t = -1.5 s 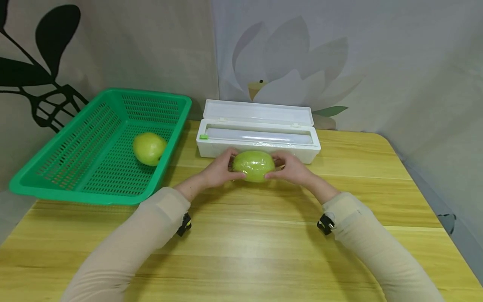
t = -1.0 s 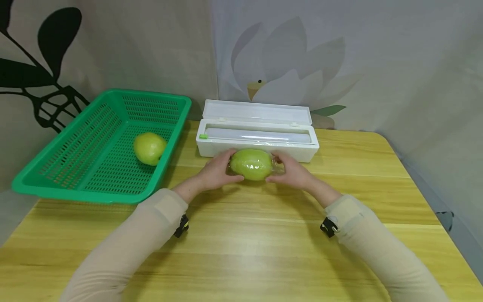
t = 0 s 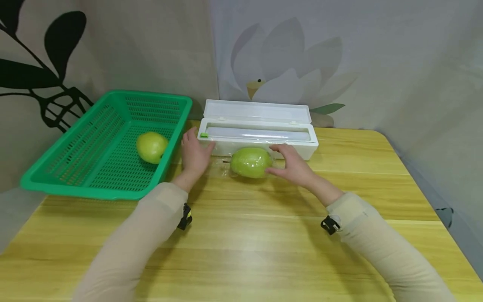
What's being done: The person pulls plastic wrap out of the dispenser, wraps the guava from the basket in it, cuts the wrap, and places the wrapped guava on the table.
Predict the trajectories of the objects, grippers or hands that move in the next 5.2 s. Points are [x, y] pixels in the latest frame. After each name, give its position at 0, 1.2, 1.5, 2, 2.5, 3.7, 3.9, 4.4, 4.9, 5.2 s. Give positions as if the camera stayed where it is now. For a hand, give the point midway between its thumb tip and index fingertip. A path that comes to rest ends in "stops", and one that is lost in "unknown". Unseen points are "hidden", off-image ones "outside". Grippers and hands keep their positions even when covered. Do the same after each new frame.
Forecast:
small green cutter slider: [205, 135] [205, 135] [205, 135] [207, 135] [207, 135] [213, 136] [221, 136] [227, 136] [240, 137] [245, 137]
right hand: [263, 158] [220, 131] [211, 133] [203, 135] [204, 136] [211, 137] [218, 138] [224, 138] [237, 139] [244, 139]

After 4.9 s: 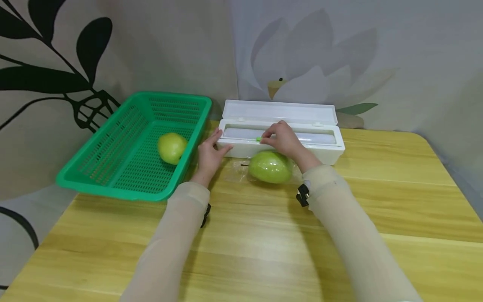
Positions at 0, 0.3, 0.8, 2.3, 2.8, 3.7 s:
small green cutter slider: [259, 139] [265, 139] [276, 140] [309, 142] [311, 142] [337, 143]
right hand: [256, 141] [264, 141] [274, 142] [308, 144] [310, 143] [333, 144]

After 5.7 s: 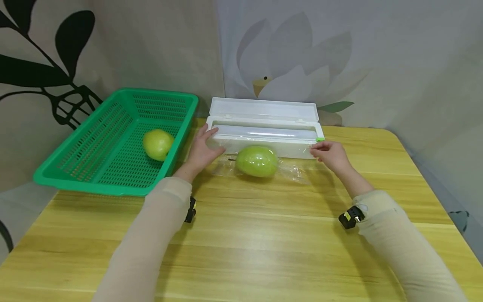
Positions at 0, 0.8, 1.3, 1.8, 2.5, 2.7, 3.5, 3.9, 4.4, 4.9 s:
left hand: [217, 138] [217, 142] [218, 146] [215, 153] [216, 155] [218, 155] [220, 157] [218, 153] [248, 151] [247, 159]
right hand: [306, 150] [307, 145] [309, 149] [310, 162] [311, 163] [312, 160] [310, 156] [267, 150] [263, 158] [261, 162]

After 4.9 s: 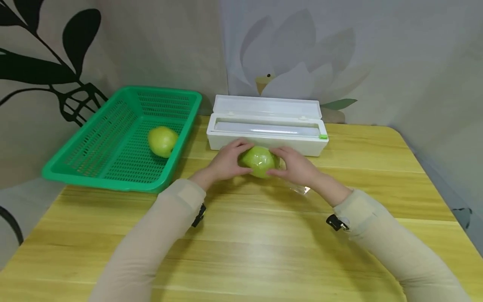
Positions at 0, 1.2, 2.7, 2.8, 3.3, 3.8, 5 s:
green guava: [259, 161] [261, 170] [269, 183] [269, 183] [272, 182] [270, 182] [267, 173]
clear plastic wrap sheet: [263, 165] [270, 195] [276, 202] [276, 202] [276, 204] [276, 203] [268, 195]
left hand: [250, 157] [255, 155] [249, 154] [250, 153] [264, 167] [262, 164] [256, 169]

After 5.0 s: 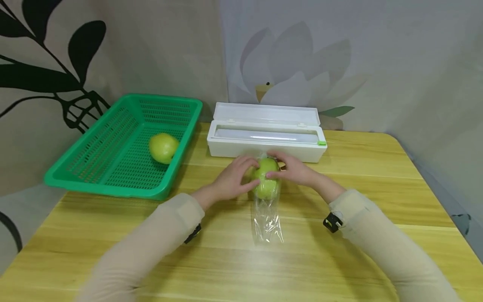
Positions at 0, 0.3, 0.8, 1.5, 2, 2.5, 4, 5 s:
clear plastic wrap sheet: [267, 200] [268, 202] [270, 200] [269, 200] [272, 185] stops
left hand: [255, 174] [252, 196] [258, 216] [258, 203] [258, 196] [258, 190] [261, 169] [255, 167]
right hand: [262, 163] [267, 166] [273, 161] [273, 218] [273, 201] [276, 189] [276, 174] [279, 171]

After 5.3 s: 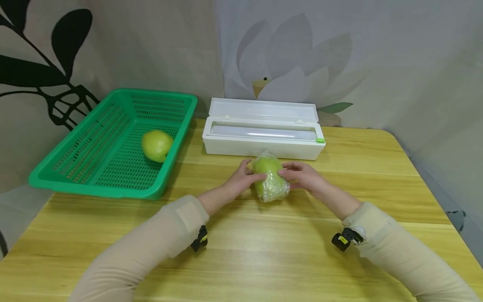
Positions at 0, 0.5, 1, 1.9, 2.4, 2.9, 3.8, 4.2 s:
green guava: [269, 179] [270, 181] [270, 181] [275, 181] [276, 183] [276, 182] [284, 175] [308, 151]
clear plastic wrap sheet: [272, 183] [272, 185] [272, 185] [276, 183] [277, 183] [278, 183] [285, 177] [309, 152]
left hand: [254, 166] [259, 165] [258, 164] [256, 170] [257, 176] [261, 178] [268, 169] [288, 149]
right hand: [276, 169] [278, 170] [272, 166] [274, 174] [279, 177] [283, 179] [290, 173] [315, 152]

